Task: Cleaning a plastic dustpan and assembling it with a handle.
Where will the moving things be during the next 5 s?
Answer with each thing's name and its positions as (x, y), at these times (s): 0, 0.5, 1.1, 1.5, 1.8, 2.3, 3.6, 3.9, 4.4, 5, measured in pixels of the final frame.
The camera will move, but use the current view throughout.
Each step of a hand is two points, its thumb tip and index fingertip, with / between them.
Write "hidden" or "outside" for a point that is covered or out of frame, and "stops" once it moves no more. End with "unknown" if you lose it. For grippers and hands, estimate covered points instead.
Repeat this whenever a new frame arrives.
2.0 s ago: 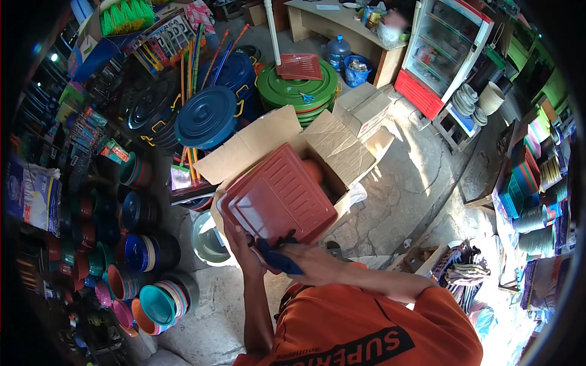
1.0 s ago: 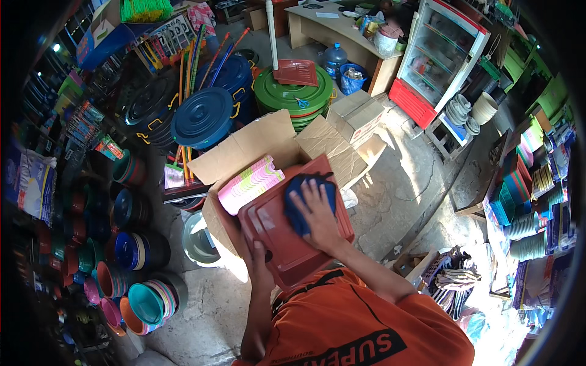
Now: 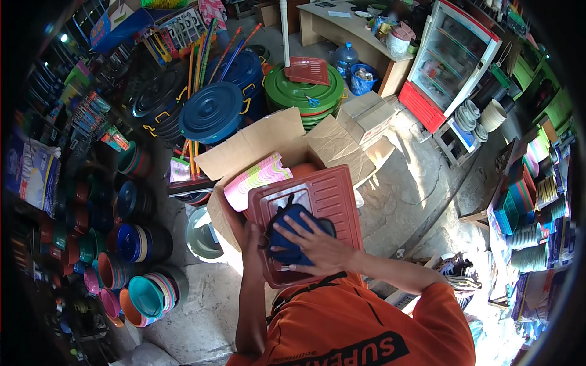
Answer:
maroon plastic dustpan: (304, 220) (288, 219) (283, 238) (300, 205) (277, 191) (280, 212) (272, 210) (272, 184) (276, 199) (265, 202)
dark blue cleaning cloth: (295, 235) (303, 256) (296, 209) (284, 229) (278, 227) (297, 187) (307, 168) (265, 227) (282, 243) (316, 173)
left hand: (243, 227)/(256, 220) (233, 225)/(249, 220) (253, 237)/(261, 245) (251, 237)/(262, 230) (248, 229)/(260, 222) (249, 247)/(260, 239) (224, 255)/(234, 229) (232, 237)/(245, 217) (228, 229)/(245, 215) (222, 238)/(237, 219)
right hand: (297, 270)/(279, 252) (312, 273)/(287, 255) (297, 243)/(277, 211) (293, 263)/(265, 242) (283, 261)/(264, 222) (293, 202)/(294, 173) (286, 205)/(283, 167) (265, 257)/(244, 224) (279, 276)/(263, 242) (315, 201)/(309, 167)

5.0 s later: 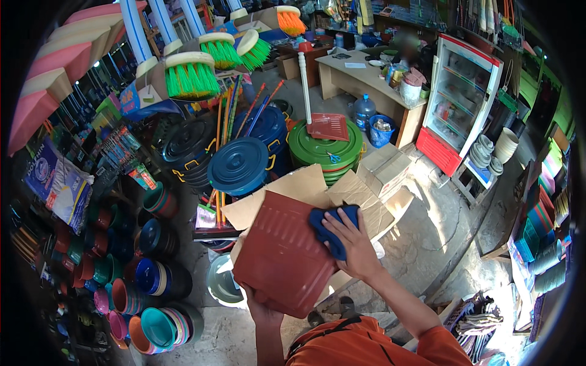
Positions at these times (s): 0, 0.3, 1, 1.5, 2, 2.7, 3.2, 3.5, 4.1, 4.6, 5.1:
maroon plastic dustpan: (287, 253) (293, 243) (301, 266) (311, 294) (313, 302) (331, 280) (352, 295) (346, 290) (334, 299) (332, 294) (313, 294)
dark blue cleaning cloth: (333, 228) (302, 262) (297, 248) (364, 252) (348, 273) (357, 255) (375, 255) (369, 255) (366, 275) (371, 271) (320, 220)
light grey plastic handle: hidden hidden hidden hidden hidden hidden hidden (318, 277) (299, 260) (329, 234) (349, 234)
left hand: (245, 283)/(260, 267) (249, 286)/(264, 268) (269, 292)/(277, 284) (298, 334)/(292, 325) (296, 331)/(299, 326) (300, 292)/(294, 289) (289, 294)/(286, 290) (292, 296)/(289, 293) (282, 302)/(278, 300) (303, 295)/(302, 288) (291, 287)/(287, 281)
right hand: (332, 253)/(327, 223) (298, 285)/(282, 256) (291, 267)/(293, 239) (367, 228)/(364, 238) (350, 262)/(352, 274) (352, 259)/(355, 261) (371, 264)/(373, 262) (364, 264)/(366, 262) (359, 281)/(362, 283) (365, 276)/(365, 273) (342, 221)/(332, 218)

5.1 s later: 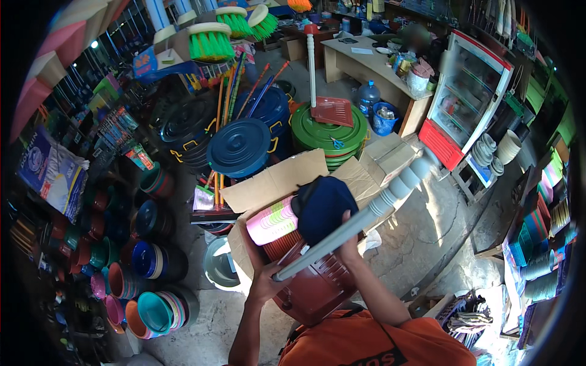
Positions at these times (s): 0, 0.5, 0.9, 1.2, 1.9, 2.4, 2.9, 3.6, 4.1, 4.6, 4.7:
maroon plastic dustpan: (314, 284) (304, 284) (266, 268) (263, 285) hidden hidden (262, 294) (235, 300) (273, 293) (277, 273) (271, 264)
dark blue cleaning cloth: (324, 210) (325, 224) (311, 266) (308, 269) (266, 270) (275, 271) (317, 245) (334, 244) (356, 204) (357, 194) (328, 224)
light grey plastic handle: (353, 224) (342, 223) (300, 238) (303, 269) (321, 238) (332, 246) (302, 257) (290, 268) (319, 242) (362, 198) (338, 215)
left hand: (292, 277)/(288, 270) (271, 285)/(273, 268) (250, 284)/(241, 271) (251, 286)/(230, 261) (265, 278)/(253, 264) (265, 279)/(254, 272) (237, 288)/(231, 285) (205, 296)/(203, 295) (245, 290)/(241, 285) (253, 282)/(248, 275) (248, 280)/(244, 275)
right hand: (347, 211)/(336, 207) (345, 225)/(335, 218) (307, 263)/(310, 246) (300, 281)/(306, 256) (272, 303)/(262, 279) (264, 290)/(278, 267) (305, 264)/(310, 247) (335, 258)/(342, 239) (381, 202)/(358, 189) (368, 189)/(357, 183) (336, 224)/(338, 208)

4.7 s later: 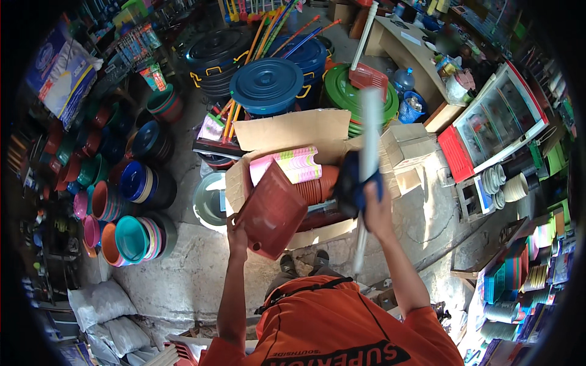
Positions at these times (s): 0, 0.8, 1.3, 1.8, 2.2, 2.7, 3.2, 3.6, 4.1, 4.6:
maroon plastic dustpan: (271, 210) (293, 195) (290, 199) (294, 223) (274, 236) (275, 247) (242, 275) (209, 289) (171, 294) (133, 286)
dark blue cleaning cloth: (355, 185) (348, 252) (349, 259) (345, 243) (400, 208) (338, 221) (280, 249) (229, 256) (176, 261) (138, 255)
light grey plastic handle: (368, 178) (392, 266) (376, 255) (373, 250) (349, 245) (234, 318) (213, 360) (199, 349) (186, 350) (159, 333)
left hand: (244, 222)/(240, 215) (269, 214)/(258, 206) (283, 216)/(266, 208) (291, 230)/(274, 222) (262, 236)/(253, 231) (239, 260)/(252, 252) (213, 297)/(220, 288) (190, 316)/(193, 310) (164, 323)/(170, 317) (130, 311)/(133, 308)
right hand: (367, 186)/(368, 172) (336, 265)/(328, 242) (330, 246)/(330, 243) (354, 262)/(338, 236) (401, 209)/(394, 198) (335, 216)/(338, 214) (266, 243)/(265, 246) (221, 266)/(222, 260) (174, 272)/(176, 267) (135, 263)/(135, 259)

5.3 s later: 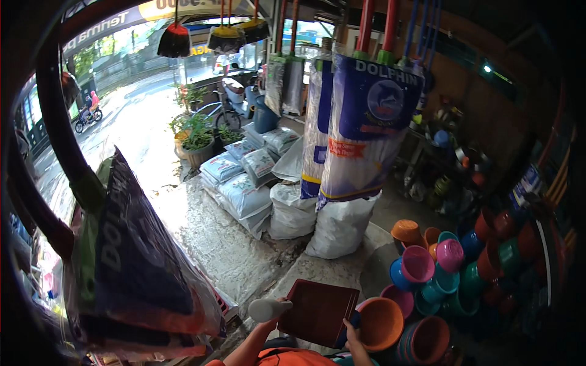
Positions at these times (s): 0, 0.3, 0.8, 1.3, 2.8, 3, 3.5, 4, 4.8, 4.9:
maroon plastic dustpan: (318, 313) (297, 290) (258, 277) (228, 249) (193, 291) stops
dark blue cleaning cloth: (351, 325) (334, 295) (285, 259) (244, 227) (185, 274) (186, 276) (179, 262) (183, 248) (236, 294) (241, 296)
light grey plastic handle: (269, 308) (238, 296) (221, 299) (191, 273) (197, 297) (193, 288) (177, 289) stops
left hand: (288, 305)/(288, 307) (264, 293)/(263, 289) (234, 300)/(235, 296) (221, 283)/(216, 278) (211, 299)/(216, 303) (209, 298)/(214, 304) (204, 292)/(211, 294) (215, 306)/(213, 309) (307, 309)/(303, 314) (311, 309)/(307, 314)
right hand: (343, 320)/(346, 317) (323, 291)/(324, 288) (278, 263)/(279, 260) (240, 232)/(241, 229) (188, 274)/(185, 273) (187, 274)/(184, 272) (179, 257)/(177, 258) (185, 246)/(182, 246) (236, 283)/(235, 295) (241, 286)/(240, 298)

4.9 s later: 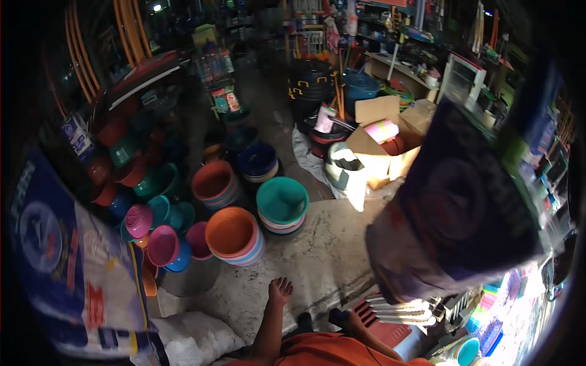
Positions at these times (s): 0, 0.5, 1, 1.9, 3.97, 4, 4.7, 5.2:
dark blue cleaning cloth: (337, 318) (297, 270) (328, 245) (383, 208) (452, 124) (451, 123) (444, 113) (438, 114)
left hand: (277, 279)/(282, 278) (276, 238)/(280, 237) (315, 206)/(318, 207) (375, 184)/(376, 190) (449, 119)/(447, 121) (449, 118)/(446, 120) (448, 118)/(443, 113) (436, 112)/(434, 114)
right hand: (333, 327)/(339, 317) (297, 266)/(305, 263) (326, 243)/(331, 244) (386, 204)/(387, 208) (453, 124)/(456, 125) (452, 123)/(454, 124) (444, 114)/(443, 115) (444, 118)/(440, 115)

